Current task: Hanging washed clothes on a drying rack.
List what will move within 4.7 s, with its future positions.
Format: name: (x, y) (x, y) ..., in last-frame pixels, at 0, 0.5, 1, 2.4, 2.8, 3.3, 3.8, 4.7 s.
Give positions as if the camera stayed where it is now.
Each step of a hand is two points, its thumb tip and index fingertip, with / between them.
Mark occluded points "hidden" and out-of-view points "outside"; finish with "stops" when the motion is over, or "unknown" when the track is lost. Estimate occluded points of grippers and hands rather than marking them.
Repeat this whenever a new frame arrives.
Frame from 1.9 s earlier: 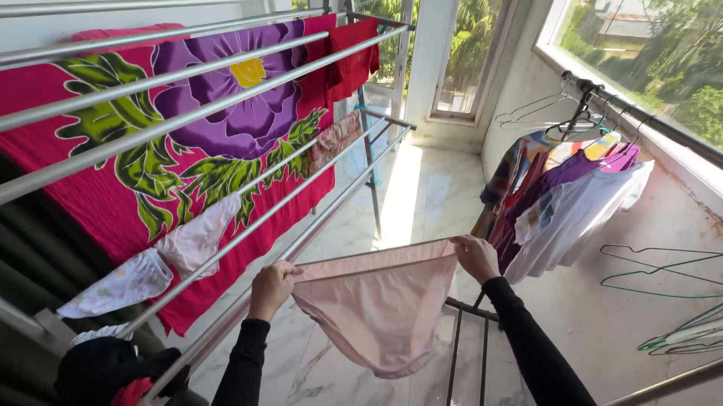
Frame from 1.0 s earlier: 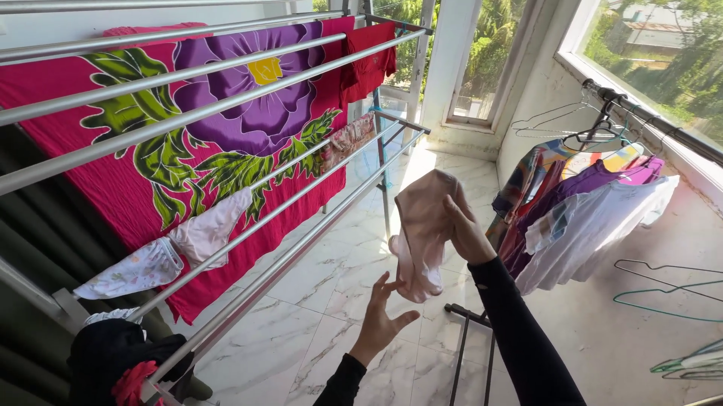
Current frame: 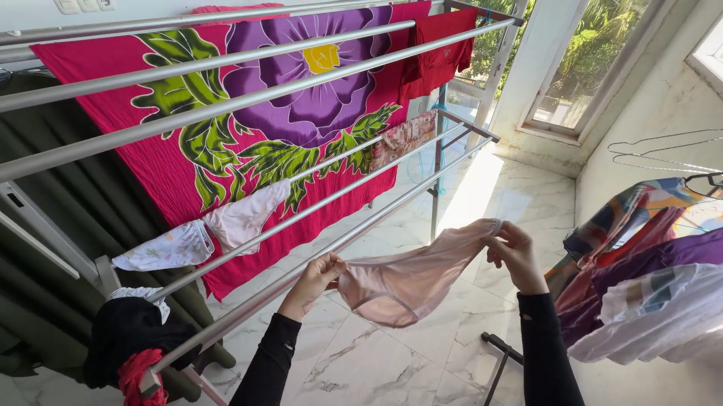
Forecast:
pale pink underwear: (412, 276) (361, 207) (324, 138) (319, 176) (323, 186) (316, 184) stops
black sports bra: (133, 330) (133, 330) (133, 330) (133, 330) (133, 330) (133, 330) (133, 330) (93, 338)
left hand: (346, 265)/(345, 270) (307, 181)/(307, 184) (267, 117)/(260, 117) (300, 185)/(296, 182) (290, 187)/(283, 176) (284, 206)/(275, 189) (134, 336)/(99, 343) (116, 350)/(56, 371)
right hand: (489, 237)/(487, 227) (441, 156)/(443, 151) (378, 94)/(376, 87) (359, 161)/(351, 162) (346, 170)/(336, 153) (349, 164)/(341, 147) (239, 244)/(232, 243) (68, 308)/(73, 304)

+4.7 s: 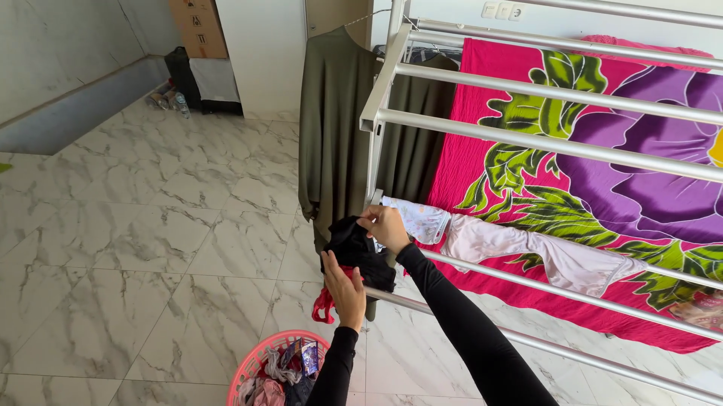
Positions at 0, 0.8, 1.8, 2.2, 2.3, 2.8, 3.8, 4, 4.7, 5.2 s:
black sports bra: (357, 250) (429, 264) (457, 307) (463, 333) (466, 337) (506, 361) outside (705, 382) (703, 362) outside
left hand: (358, 267)/(331, 251) (412, 240)/(393, 215) (480, 254)/(474, 262) (436, 312)/(434, 302) (448, 315)/(453, 306) (445, 307)/(402, 295) (627, 283)/(639, 259) (576, 316)/(587, 298) (648, 298)/(645, 289) outside
right hand: (361, 221)/(363, 220) (433, 199)/(435, 200) (489, 313)/(471, 296) (531, 253)/(504, 252) (517, 278)/(492, 277) (622, 294)/(600, 302) outside outside outside outside

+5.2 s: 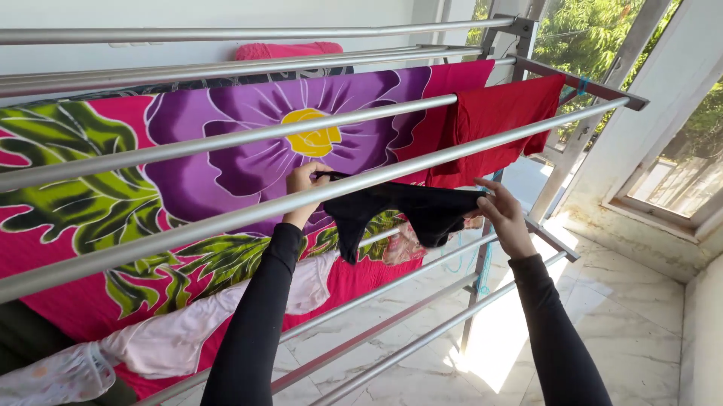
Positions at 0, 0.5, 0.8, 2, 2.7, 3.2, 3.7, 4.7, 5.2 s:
black sports bra: (401, 209) (362, 252) (361, 257) (366, 260) (358, 265) stops
light blue underwear: outside outside outside outside outside outside outside (346, 368) (372, 357)
left hand: (327, 175)/(329, 168) (327, 218)/(324, 217) (328, 221)/(325, 217) (319, 266)/(309, 252) outside outside outside outside (296, 402)/(281, 384)
right hand: (477, 200)/(472, 186) (373, 282)/(368, 279) (372, 264)/(376, 263) (366, 242)/(366, 229) outside outside outside (423, 301)/(425, 289) (470, 302)/(458, 277)

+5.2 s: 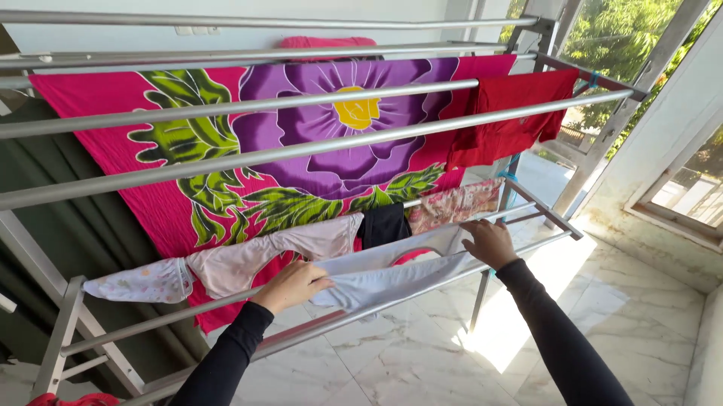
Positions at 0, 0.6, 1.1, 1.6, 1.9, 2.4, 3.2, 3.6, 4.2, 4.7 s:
light blue underwear: (390, 274) (372, 250) (380, 225) (409, 266) (370, 246) (312, 264) (217, 307) (191, 320) (159, 331) (174, 326)
left hand: (337, 285)/(325, 278) (310, 227)/(305, 229) (328, 250)/(312, 247) (388, 279)/(376, 246) (369, 284)/(356, 235) (257, 304)/(261, 284) (160, 307)/(157, 290) (134, 313)/(127, 304) (88, 339)/(88, 329) (70, 393)/(51, 393)
right hand: (469, 243)/(461, 224) (452, 211)/(451, 204) (438, 191)/(438, 185) (424, 183)/(411, 165) (411, 192)/(374, 187) (355, 210)/(361, 179) (276, 246)/(286, 231) (236, 288)/(234, 283) (209, 299)/(204, 293) (206, 305)/(198, 299)

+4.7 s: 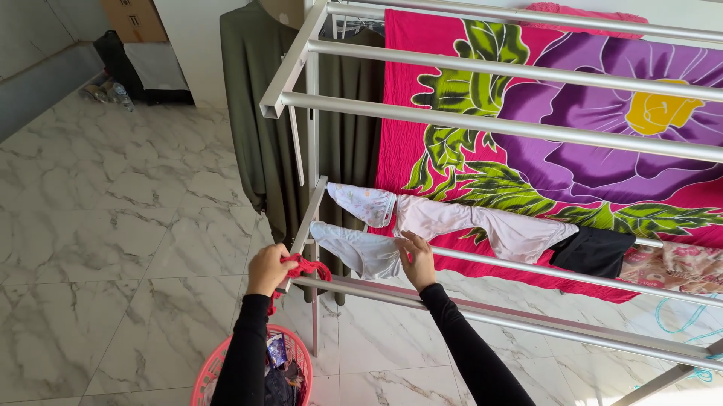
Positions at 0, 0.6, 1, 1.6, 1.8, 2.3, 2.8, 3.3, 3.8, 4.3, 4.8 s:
red sports bra: (300, 268) (371, 254) (374, 283) (273, 331) (354, 362) (511, 283) (636, 350) outside outside outside outside
left hand: (296, 262)/(286, 255) (358, 210)/(346, 218) (318, 221)/(307, 229) (210, 276)/(210, 283) (294, 270)/(297, 273) (406, 226)/(401, 225) (558, 298)/(559, 274) (668, 358)/(653, 362) (625, 385)/(616, 355) outside outside
right hand: (400, 248)/(396, 241) (380, 286)/(384, 265) (360, 337)/(358, 291) (349, 344)/(341, 321) (353, 361)/(341, 328) (520, 301)/(509, 290) (677, 350)/(634, 308) outside outside outside outside

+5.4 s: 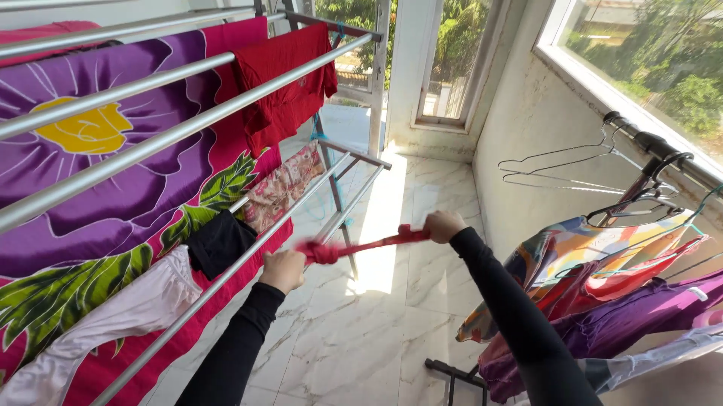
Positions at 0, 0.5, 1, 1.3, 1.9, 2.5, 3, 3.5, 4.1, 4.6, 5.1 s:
red sports bra: (361, 245) (344, 172) (319, 268) (282, 272) (174, 318) (181, 371) (200, 313) (232, 306) (243, 301) (235, 315) (208, 341)
left hand: (312, 279)/(309, 264) (291, 224)/(283, 197) (260, 272)/(247, 272) (211, 283)/(202, 288) (75, 335)/(48, 321) (149, 309)/(126, 299) (183, 347)/(165, 349) (214, 330)/(213, 324) (142, 386)/(163, 374) (131, 393)/outside (171, 405)/(161, 390)
right hand: (436, 234)/(429, 236) (427, 194)/(415, 189) (390, 216)/(366, 218) (328, 225)/(320, 223) (232, 237)/(229, 225) (171, 299)/(159, 311) (187, 276)/(185, 289) (229, 261)/(218, 268) (269, 233)/(254, 241) (259, 252)/(247, 264) (189, 311)/(192, 324)

